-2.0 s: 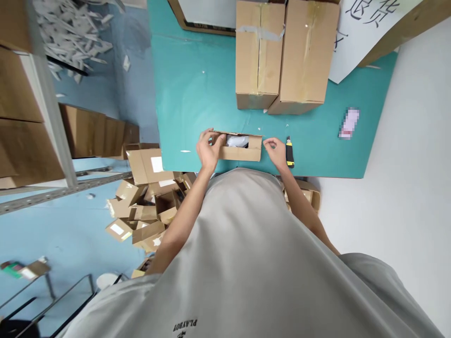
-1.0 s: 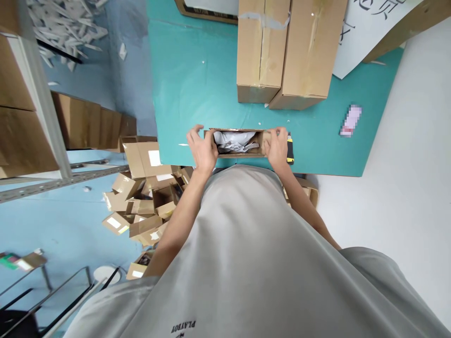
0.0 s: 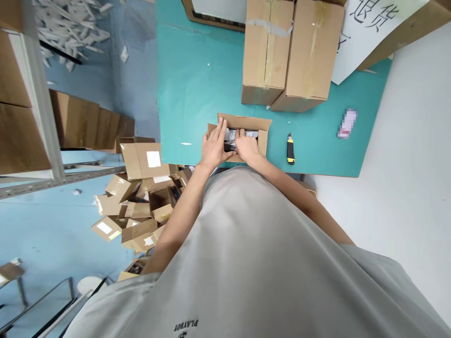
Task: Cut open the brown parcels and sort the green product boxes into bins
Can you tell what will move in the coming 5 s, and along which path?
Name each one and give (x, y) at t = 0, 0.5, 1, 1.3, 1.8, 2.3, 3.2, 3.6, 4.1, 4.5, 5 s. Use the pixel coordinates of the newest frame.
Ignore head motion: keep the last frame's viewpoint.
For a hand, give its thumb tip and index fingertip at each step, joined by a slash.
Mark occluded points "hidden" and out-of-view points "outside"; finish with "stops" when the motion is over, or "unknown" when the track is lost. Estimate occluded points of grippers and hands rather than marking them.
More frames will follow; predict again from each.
small open cardboard box: (241, 139) (236, 140) (253, 138) (271, 136) stops
white plastic mailer bag: (238, 139) (236, 137) (254, 129) (248, 119) (253, 113) (268, 110) (258, 115) (259, 114) (258, 119) (260, 118) (248, 107)
left hand: (242, 152)/(227, 120) (239, 154)/(226, 120) (243, 137)/(236, 115) (233, 124)/(229, 121) (238, 116)/(231, 114) (258, 126)/(257, 127) (237, 107)/(232, 114) (253, 125)/(254, 115) (257, 118)/(256, 120) (241, 112)/(236, 106) (237, 113)/(233, 116)
right hand: (236, 143)/(236, 132) (248, 143)/(243, 141) (263, 124)/(272, 140) (269, 119)/(268, 121) (271, 119)/(270, 117) (279, 116)/(274, 116) (280, 119)/(275, 122) (269, 124)/(268, 120) (271, 119)/(265, 126) (288, 116)/(281, 121) (292, 116)/(285, 110)

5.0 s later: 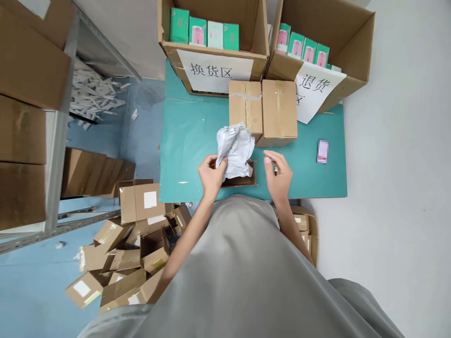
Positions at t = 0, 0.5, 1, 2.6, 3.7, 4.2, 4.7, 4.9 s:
small open cardboard box: (237, 176) (237, 176) (237, 176) (237, 176) (238, 176) (138, 226) outside outside
white plastic mailer bag: (235, 150) (251, 148) (248, 155) (281, 142) (302, 32) stops
left hand: (225, 157)/(222, 159) (250, 175)/(247, 161) (236, 166)/(234, 159) (316, 133)/(311, 123) (213, 165)/(221, 169) (88, 253)/(114, 233) outside outside
right hand: (266, 158)/(261, 152) (255, 153)/(255, 158) (263, 154)/(260, 154) (319, 136)/(316, 130) (271, 163)/(264, 164) (161, 203)/(167, 198) outside outside

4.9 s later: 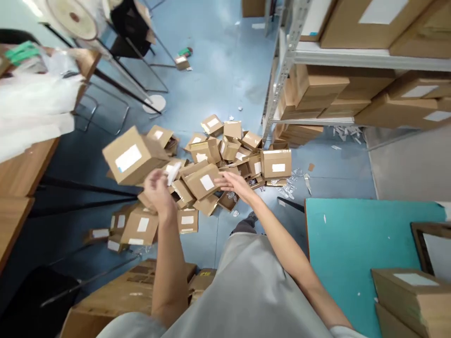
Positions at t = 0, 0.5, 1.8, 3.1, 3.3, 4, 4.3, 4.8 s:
long taped brown parcel: (403, 323) (403, 323) (403, 323) (411, 328) (376, 327) (332, 267) (329, 264) (333, 267)
left hand: (165, 179)/(159, 173) (302, 215)/(305, 207) (402, 319)/(406, 310) outside outside (372, 259)/(367, 243) (330, 248)/(333, 241) (348, 264)/(346, 253)
right hand: (222, 172)/(217, 175) (344, 272)/(342, 269) outside outside outside (349, 301)/(338, 287) (357, 324)/(358, 320) (373, 334)/(362, 323)

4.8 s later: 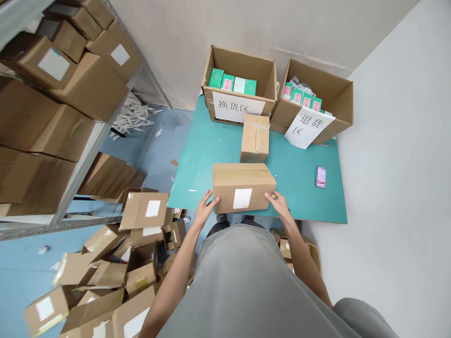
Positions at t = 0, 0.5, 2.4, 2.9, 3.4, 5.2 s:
left hand: (218, 198)/(216, 191) (207, 188)/(211, 189) (209, 203)/(212, 198) (212, 191)/(212, 192) (213, 208)/(213, 203) (214, 194)/(214, 189)

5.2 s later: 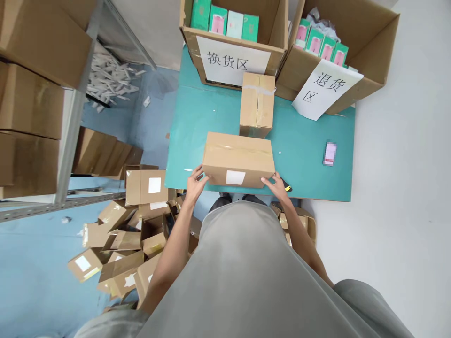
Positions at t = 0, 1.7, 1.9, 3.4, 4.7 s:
long taped brown parcel: (238, 161) (256, 162) (249, 163) (214, 162) (257, 159)
left hand: (210, 176)/(211, 170) (268, 189)/(259, 169) (244, 181)/(235, 166) (185, 172)/(182, 171) (264, 174)/(260, 157)

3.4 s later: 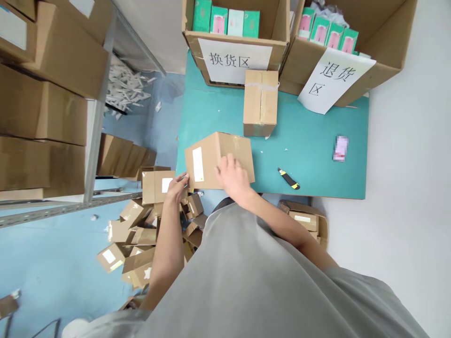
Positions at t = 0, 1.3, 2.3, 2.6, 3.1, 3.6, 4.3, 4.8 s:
long taped brown parcel: (218, 161) (261, 156) (247, 171) (246, 170) (244, 168) (244, 167) (241, 170) (243, 161)
left hand: (192, 171)/(190, 170) (268, 171)/(263, 154) (219, 178)/(218, 173) (210, 164)/(214, 165) (204, 154)/(215, 158) (209, 168)/(216, 160) (207, 155)/(214, 156) (217, 167)/(213, 162)
right hand: (215, 165)/(217, 165) (292, 156)/(286, 161) (272, 176)/(276, 178) (282, 162)/(271, 167) (288, 152)/(274, 162) (278, 173)/(275, 164) (275, 154)/(269, 153) (270, 166)/(272, 163)

